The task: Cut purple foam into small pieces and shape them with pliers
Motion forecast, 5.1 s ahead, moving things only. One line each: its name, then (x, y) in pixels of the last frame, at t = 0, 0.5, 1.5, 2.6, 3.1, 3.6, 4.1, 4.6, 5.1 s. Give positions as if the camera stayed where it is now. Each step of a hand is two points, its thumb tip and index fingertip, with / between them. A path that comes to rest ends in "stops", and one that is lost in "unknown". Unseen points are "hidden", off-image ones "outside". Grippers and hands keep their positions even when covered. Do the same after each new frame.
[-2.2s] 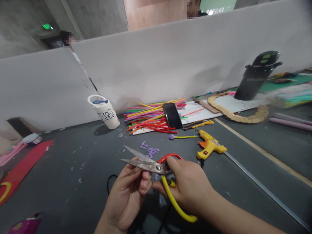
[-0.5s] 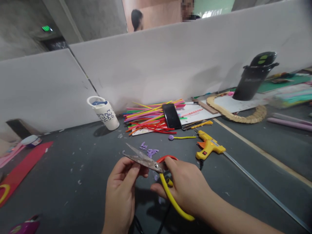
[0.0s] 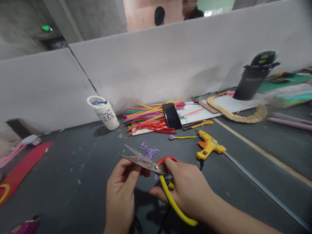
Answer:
red and yellow handled scissors: (157, 168) (158, 168) (159, 167) (173, 156) (169, 157) (165, 157) (162, 154) (158, 160) (163, 148)
small purple foam piece: hidden hidden (139, 162) (152, 168) (161, 176) (161, 177) (152, 169) (148, 166) (145, 161)
left hand: (139, 165)/(140, 163) (140, 165)/(141, 163) (140, 165)/(140, 162) (153, 169)/(154, 172) (161, 175)/(160, 177) (162, 178)/(162, 180) (152, 165)/(149, 168) (136, 157)/(135, 156) (147, 162)/(144, 162)
right hand: (150, 191)/(163, 172) (150, 190)/(164, 174) (151, 181)/(166, 176) (161, 170)/(165, 172) (163, 173)/(165, 175) (166, 174)/(167, 176) (158, 169)/(165, 162) (158, 171)/(163, 160) (154, 163)/(160, 157)

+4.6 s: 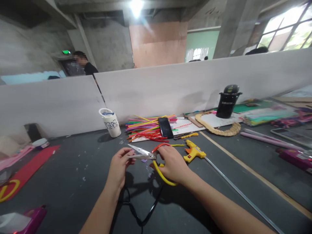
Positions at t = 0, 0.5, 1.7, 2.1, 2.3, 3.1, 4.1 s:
red and yellow handled scissors: (152, 157) (156, 147) (150, 171) (150, 171) (150, 171) (149, 172) (152, 168)
small purple foam piece: (145, 159) (142, 154) hidden hidden hidden hidden (132, 156)
left hand: (136, 152)/(135, 152) (144, 154)/(142, 155) (135, 159)/(135, 159) (134, 159)/(135, 161) stops
right hand: (151, 164)/(156, 157) (149, 157)/(153, 154) (148, 186)/(155, 176) (150, 184)/(155, 176) (149, 184)/(155, 176) (148, 186)/(154, 179) (148, 181)/(155, 178)

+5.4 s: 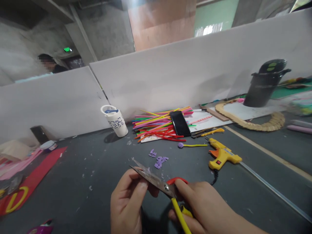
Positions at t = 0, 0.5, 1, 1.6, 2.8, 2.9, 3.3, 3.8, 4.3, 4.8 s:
red and yellow handled scissors: (168, 189) (170, 184) (175, 167) (181, 154) (180, 171) (180, 171) (180, 171) (178, 175) (176, 180) (177, 181)
small purple foam piece: (146, 181) (146, 177) (159, 176) (151, 167) hidden hidden hidden hidden (152, 176) (153, 177)
left hand: (146, 177)/(151, 180) (146, 177)/(150, 179) (159, 174)/(160, 179) (152, 169)/(152, 172) (172, 189)/(178, 191) (171, 189)/(178, 192) (168, 189)/(175, 196) (169, 192)/(176, 192) (158, 177)/(157, 179) (158, 178)/(155, 181)
right hand: (168, 211)/(173, 198) (168, 212)/(176, 202) (176, 180)/(174, 183) (174, 167)/(179, 170) (175, 181)/(178, 186) (175, 181)/(178, 187) (175, 180)/(179, 187) (179, 186)/(176, 185) (170, 211)/(175, 188) (173, 197)/(177, 192)

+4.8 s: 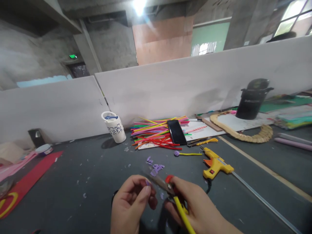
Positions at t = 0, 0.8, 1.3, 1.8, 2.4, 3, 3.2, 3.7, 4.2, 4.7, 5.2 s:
red and yellow handled scissors: (170, 189) (180, 178) (181, 182) (168, 191) (167, 195) (166, 196) (166, 195) (172, 172) (169, 180) (174, 201) (177, 198)
purple flower on yellow-green stem: (187, 154) (187, 154) (187, 154) (187, 154) (187, 154) (187, 154) (187, 154) (187, 154) (187, 154) (187, 154) (180, 152)
small purple foam piece: (148, 183) (167, 195) (171, 200) hidden hidden hidden hidden (160, 187) hidden hidden hidden
left hand: (152, 184)/(150, 187) (164, 196)/(167, 203) (173, 198)/(169, 203) (156, 185)/(154, 186) (159, 188)/(153, 184) (159, 187)/(153, 184) (157, 186)/(154, 185) (160, 189)/(159, 192) (139, 171)/(137, 165) (140, 172)/(141, 178) (141, 173)/(145, 170)
right hand: (166, 204)/(170, 199) (169, 190)/(172, 194) (171, 195)/(174, 198) (158, 226)/(168, 199) (157, 225)/(166, 204) (157, 224)/(164, 207) (158, 215)/(167, 207) (173, 195)/(170, 185) (186, 190)/(177, 184) (179, 182)/(176, 172) (178, 152)/(178, 147)

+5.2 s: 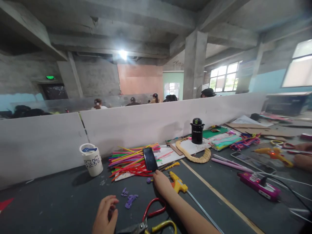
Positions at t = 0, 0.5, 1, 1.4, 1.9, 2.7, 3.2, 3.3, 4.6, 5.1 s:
teal handled pliers: hidden outside outside outside (113, 226) (135, 205) (142, 199) (140, 204) (133, 219) (136, 222)
purple flower on yellow-green stem: (152, 179) (145, 193) (145, 194) (150, 191) stops
left hand: (115, 208)/(119, 204) (127, 224)/(127, 216) outside outside (109, 214)/(113, 204) (126, 190)/(125, 191) (135, 186)/(136, 182) (137, 187)/(139, 182) (122, 191)/(124, 201) (122, 206)/(125, 204)
right hand: (150, 180)/(150, 174) (144, 191)/(144, 185) (143, 197)/(142, 196) outside outside (139, 228)/(127, 225) outside/(130, 217) outside/(129, 227) outside outside

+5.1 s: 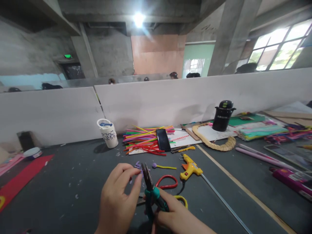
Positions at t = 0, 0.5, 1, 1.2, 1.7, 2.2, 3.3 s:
teal handled pliers: (152, 192) (153, 190) (152, 190) (151, 193) (170, 173) (155, 161) hidden
left hand: (138, 176)/(142, 175) (141, 175)/(145, 175) (139, 171)/(143, 177) (138, 172)/(142, 179) (139, 187)/(136, 202) (136, 179)/(139, 168) (166, 166)/(165, 159)
right hand: (158, 223)/(143, 201) (158, 214)/(146, 189) (158, 211)/(147, 186) (157, 219)/(143, 195) (173, 198)/(161, 183) (154, 164)/(155, 158) unknown

